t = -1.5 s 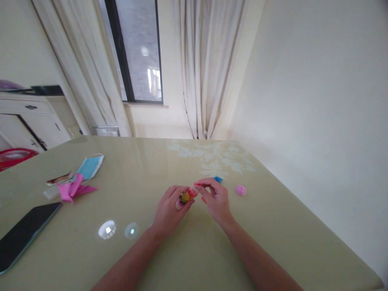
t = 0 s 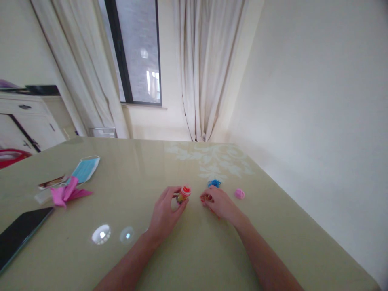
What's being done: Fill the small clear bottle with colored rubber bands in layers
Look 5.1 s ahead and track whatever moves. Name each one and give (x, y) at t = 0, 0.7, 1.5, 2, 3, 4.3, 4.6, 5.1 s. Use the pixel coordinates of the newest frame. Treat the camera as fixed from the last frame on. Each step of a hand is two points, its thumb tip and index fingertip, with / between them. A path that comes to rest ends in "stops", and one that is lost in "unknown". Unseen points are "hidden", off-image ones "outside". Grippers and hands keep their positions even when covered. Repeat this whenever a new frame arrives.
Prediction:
red rubber bands: (207, 198) (201, 198) (194, 195) (194, 194) (213, 205) (194, 193) (193, 194) (190, 192)
right hand: (205, 203)/(201, 201) (204, 200)/(199, 201) (196, 192)/(195, 192) (197, 189)/(197, 192) (218, 204)/(216, 204) (198, 192)/(194, 187) (198, 192)/(192, 192) (198, 191)/(192, 185)

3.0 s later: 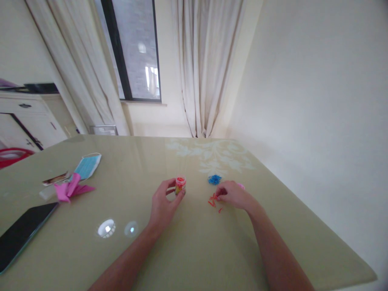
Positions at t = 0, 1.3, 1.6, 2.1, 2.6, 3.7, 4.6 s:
small clear bottle: (180, 187) (187, 192) (187, 193) (185, 192) (186, 191) (180, 188) (187, 193)
red rubber bands: (213, 200) (194, 188) (193, 189) (190, 187) (189, 189) (178, 181) (190, 191)
left hand: (183, 189)/(179, 180) (188, 196)/(190, 186) (188, 196)/(190, 186) (187, 194)/(187, 184) (186, 195)/(189, 184) (182, 184)/(179, 180) (187, 196)/(190, 187)
right hand: (219, 198)/(216, 199) (198, 187)/(194, 182) (198, 187)/(192, 187) (198, 185)/(192, 180) (199, 195)/(189, 189) (197, 197)/(201, 193) (196, 189)/(199, 189)

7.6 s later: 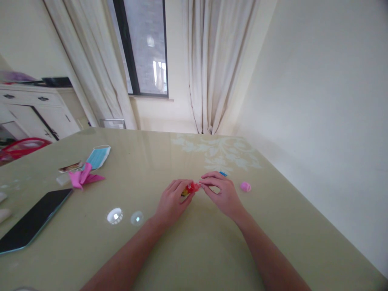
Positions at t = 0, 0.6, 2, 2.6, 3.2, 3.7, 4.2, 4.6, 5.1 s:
red rubber bands: (193, 187) (189, 183) (193, 189) (187, 181) (189, 182) (189, 183) (191, 184) (195, 188) (195, 188)
left hand: (192, 191)/(193, 183) (189, 189)/(187, 179) (192, 193)/(193, 185) (190, 187)/(185, 177) (190, 188)/(185, 178) (190, 189)/(186, 178) (190, 190)/(188, 180) (191, 192)/(194, 184) (193, 193)/(195, 185)
right hand: (204, 183)/(198, 182) (228, 197)/(224, 192) (201, 186)/(197, 187) (225, 203)/(218, 194) (219, 200)/(218, 201) (215, 191)/(212, 190) (212, 185)/(211, 188) (202, 185)/(200, 188) (201, 184)/(202, 184)

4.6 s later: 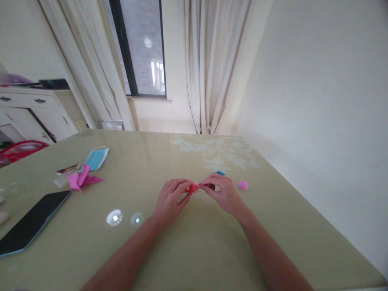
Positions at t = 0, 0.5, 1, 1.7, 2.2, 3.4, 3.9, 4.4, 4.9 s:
small clear bottle: (190, 189) (190, 189) (186, 184) (189, 188) (190, 189) (215, 172) (231, 167) (218, 172) (223, 171)
red rubber bands: (193, 188) (194, 188) (186, 180) (192, 187) (192, 188) (219, 165) (233, 161) (219, 165) (225, 165)
blue rubber bands: (220, 173) (220, 173) (220, 173) (220, 173) (220, 173) hidden (218, 175) (199, 175) (200, 178)
left hand: (190, 192)/(192, 184) (191, 192)/(193, 185) (190, 186)/(185, 177) (190, 191)/(193, 182) (192, 193)/(195, 184) (191, 190)/(191, 185) (219, 179)/(219, 170) (199, 176)/(201, 177) (199, 178)/(201, 175)
right hand: (200, 185)/(198, 188) (199, 184)/(200, 184) (215, 191)/(215, 193) (201, 186)/(195, 186) (200, 198)/(193, 194) (216, 168)/(215, 166) (230, 161)/(232, 160) (216, 167)/(218, 164) (221, 167)/(225, 165)

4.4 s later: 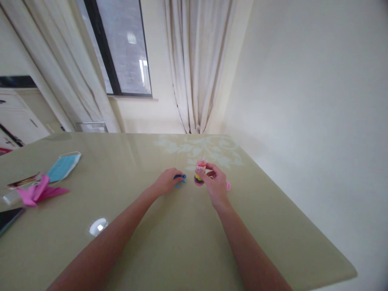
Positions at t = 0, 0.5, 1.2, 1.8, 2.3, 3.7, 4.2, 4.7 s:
small clear bottle: (200, 173) (205, 172) (196, 178) (193, 178) (193, 177) (190, 178) stops
red rubber bands: (201, 166) (207, 165) (197, 171) (193, 173) (192, 174) hidden hidden hidden
blue rubber bands: (181, 178) (181, 180) (180, 172) (179, 163) (187, 168) (184, 172) stops
left hand: (183, 178)/(185, 179) (182, 181)/(185, 177) (181, 172)/(185, 172) (182, 164)/(183, 162) (187, 166)/(192, 167) (181, 172)/(185, 177) (182, 170)/(188, 177) (185, 167)/(187, 173)
right hand: (197, 169)/(201, 165) (202, 168)/(208, 165) (193, 175)/(198, 170) (190, 178)/(194, 173) (189, 178)/(193, 172) (187, 180)/(190, 174) stops

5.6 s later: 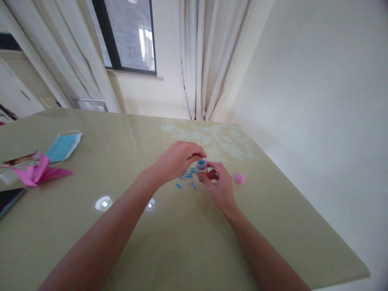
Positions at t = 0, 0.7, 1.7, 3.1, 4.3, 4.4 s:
small clear bottle: (202, 170) (203, 170) (210, 166) (202, 171) stops
blue rubber bands: (201, 163) (203, 165) (211, 160) (202, 165) stops
blue rubber bands: hidden hidden (184, 169) (197, 151) (202, 162) (202, 163)
left hand: (200, 155)/(205, 160) (202, 168)/(204, 169) (184, 176)/(189, 164) (198, 151)/(199, 149) (202, 161)/(203, 166) (201, 163)/(203, 167)
right hand: (199, 172)/(202, 165) (199, 171)/(202, 164) (207, 165)/(212, 159) (199, 171)/(203, 165) stops

